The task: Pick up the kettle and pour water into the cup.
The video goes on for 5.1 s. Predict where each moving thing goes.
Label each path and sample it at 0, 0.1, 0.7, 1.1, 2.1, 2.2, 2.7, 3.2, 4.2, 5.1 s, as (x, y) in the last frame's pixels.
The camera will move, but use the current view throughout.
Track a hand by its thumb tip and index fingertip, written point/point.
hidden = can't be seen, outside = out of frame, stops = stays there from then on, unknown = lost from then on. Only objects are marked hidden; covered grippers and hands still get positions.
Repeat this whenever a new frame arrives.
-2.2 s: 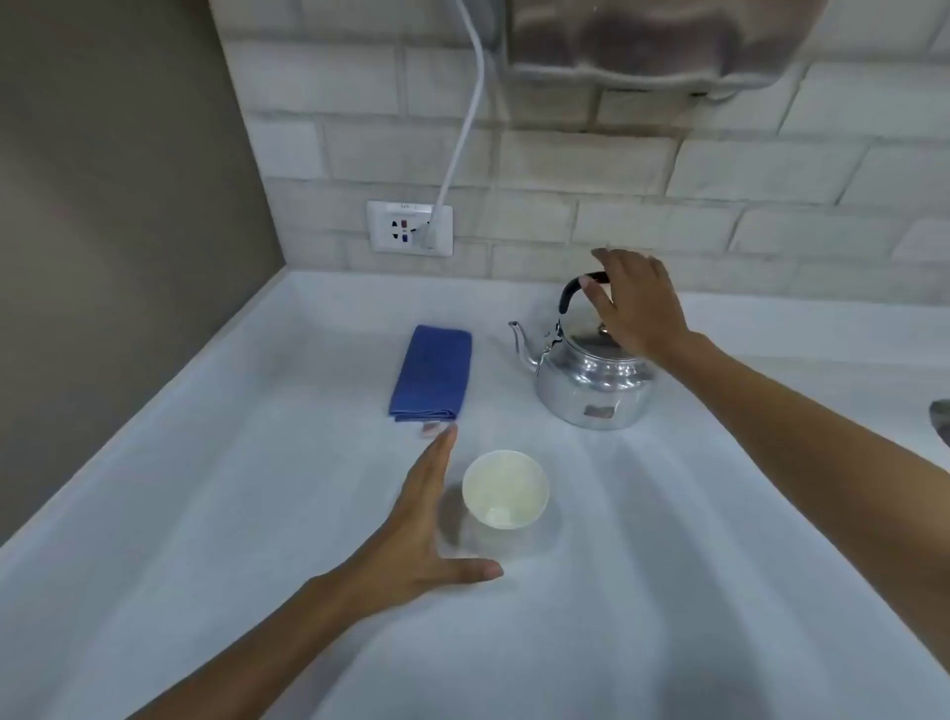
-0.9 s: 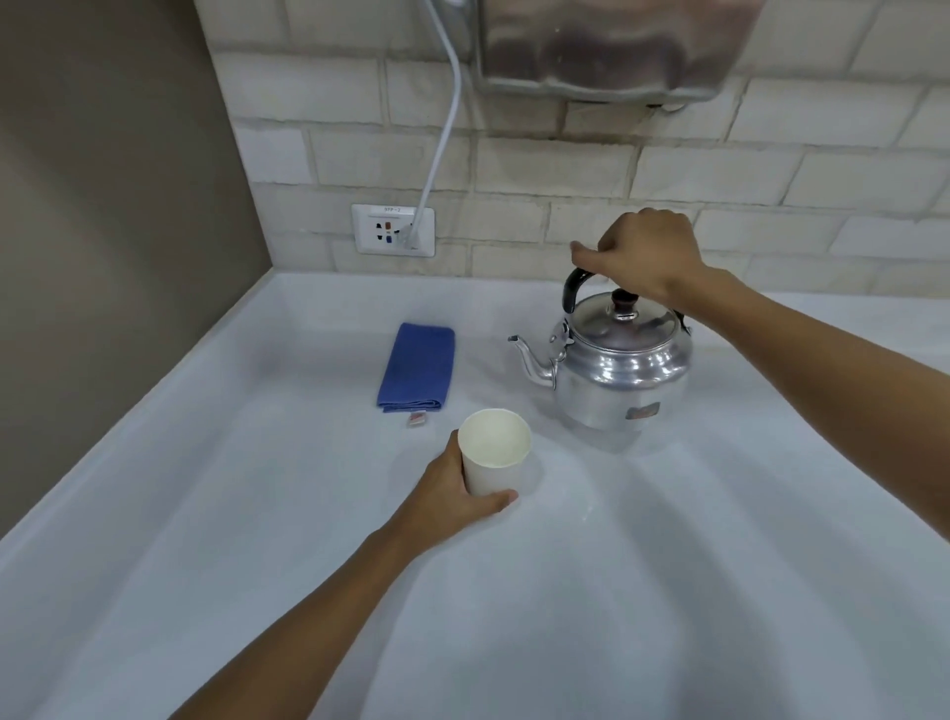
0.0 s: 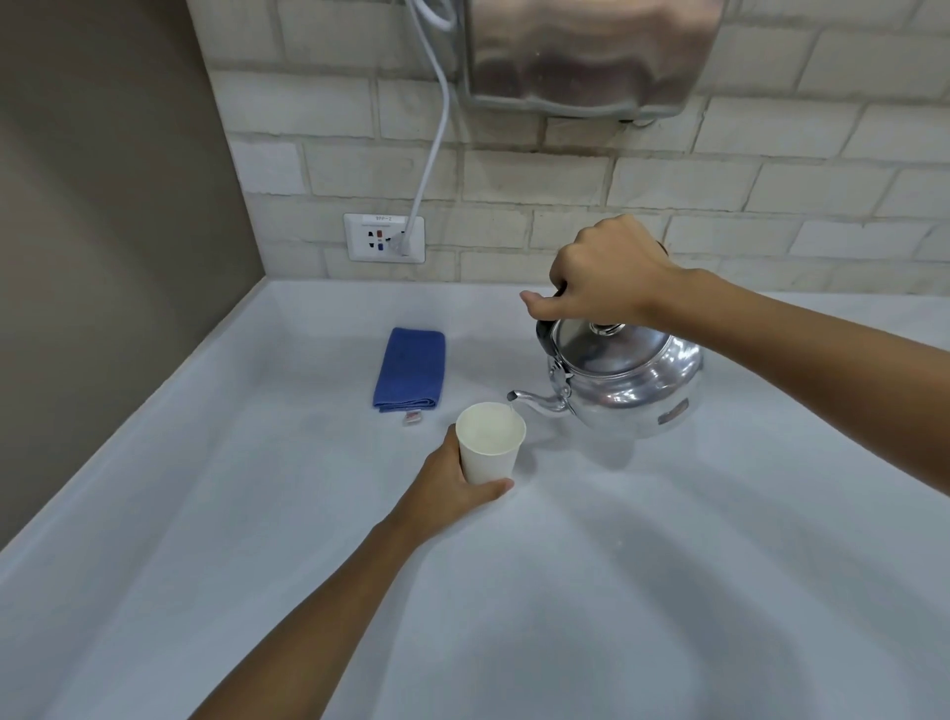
silver kettle with black handle: (626, 371) (628, 370) (635, 364) (637, 361) (644, 357) (645, 357) (649, 355) (648, 356) (651, 354) (641, 365)
right hand: (529, 291)/(597, 282) (530, 288)/(597, 279) (532, 281)/(602, 270) (530, 279)/(601, 270) (533, 276)/(606, 265) (533, 276)/(607, 266) (535, 271)/(609, 261) (533, 273)/(608, 262) (536, 270)/(609, 261) (532, 280)/(604, 274)

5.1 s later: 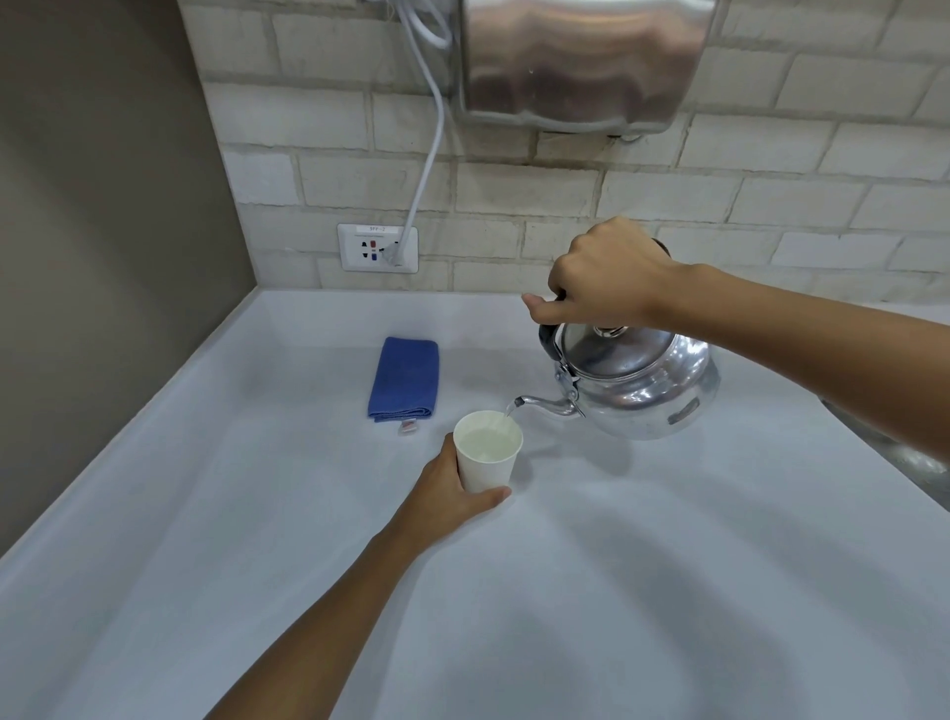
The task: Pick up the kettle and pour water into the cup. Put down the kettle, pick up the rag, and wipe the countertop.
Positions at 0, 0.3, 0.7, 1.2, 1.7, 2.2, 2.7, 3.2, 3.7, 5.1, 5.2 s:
silver kettle with black handle: (635, 373) (618, 405) (600, 385) (552, 358) stops
folded blue rag: (404, 379) (404, 379) (404, 379) (404, 379) (404, 379) (404, 379) (408, 384) (423, 449) (403, 431) (402, 607) (398, 609)
left hand: (513, 490)/(478, 428) (514, 491)/(481, 431) (515, 492)/(485, 433) (515, 490)/(482, 432) (515, 490)/(484, 430) (408, 479)/(379, 408) (418, 364)/(404, 344) (443, 437)/(455, 405) (422, 415)/(415, 389) (441, 583)/(431, 533) (417, 582)/(409, 521)
right hand: (529, 290)/(599, 284) (540, 304)/(604, 310) (572, 268)/(611, 296) (546, 259)/(573, 279) (532, 264)/(561, 286) (571, 433)/(590, 406) (569, 443)/(583, 420) stops

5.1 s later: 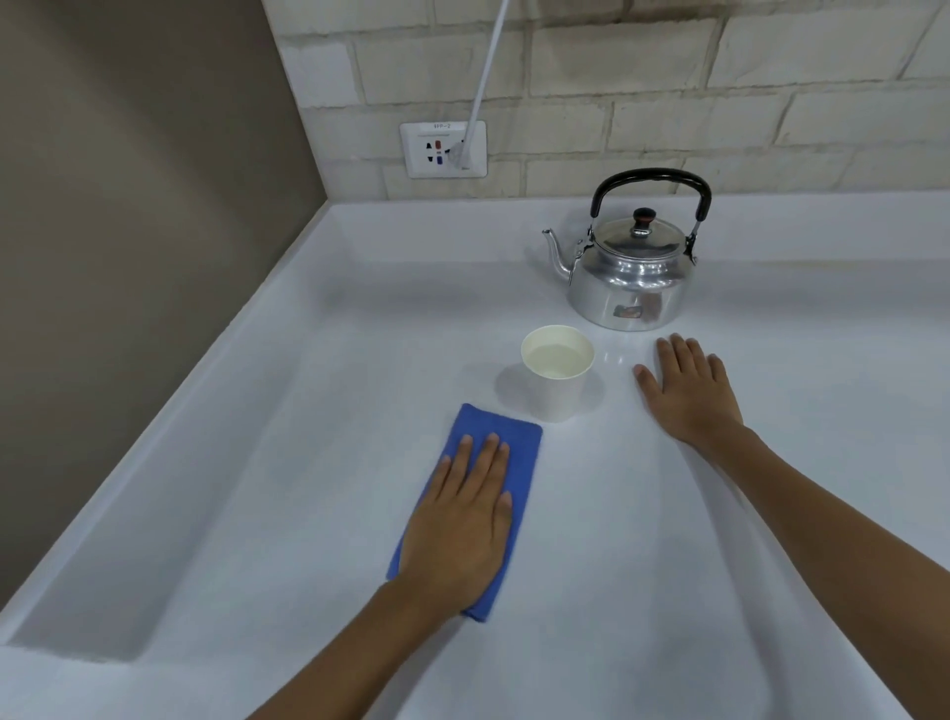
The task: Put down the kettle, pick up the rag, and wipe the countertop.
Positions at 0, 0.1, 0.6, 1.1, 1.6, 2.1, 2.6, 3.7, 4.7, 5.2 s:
folded blue rag: (469, 508) (464, 509) (539, 534) (548, 537) (571, 545) (670, 466) (662, 411) (667, 426) (609, 530) (621, 530)
left hand: (505, 490)/(496, 444) (482, 487)/(475, 432) (581, 518)/(562, 454) (448, 419)/(430, 381) (450, 427)/(430, 387) (453, 429)/(433, 387) (455, 425)/(434, 384) (453, 427)/(434, 384) (453, 426)/(435, 388) (655, 487)/(621, 428)
right hand: (643, 370)/(666, 341) (644, 369)/(668, 339) (642, 369)/(666, 339) (605, 428)/(625, 386) (545, 507)/(575, 457) (635, 441)/(654, 394) (629, 386)/(620, 347) (638, 404)/(637, 360) (574, 491)/(588, 435) (663, 398)/(666, 366)

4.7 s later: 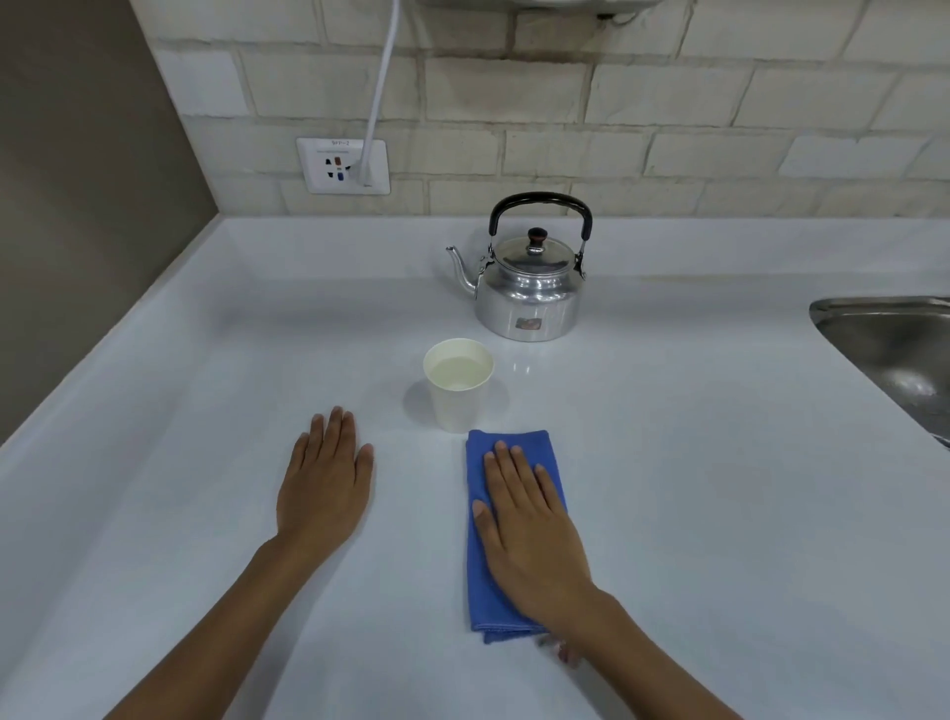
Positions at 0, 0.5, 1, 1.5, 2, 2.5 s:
folded blue rag: (515, 531) (525, 531) (406, 540) (380, 477) (387, 413) (396, 346)
left hand: (360, 444)/(341, 407) (552, 486)/(521, 433) (439, 510)/(415, 453) (414, 453)/(408, 404) (414, 390)/(414, 352) (419, 328)/(424, 301)
right hand: (479, 498)/(491, 442) (561, 402)/(563, 372) stops

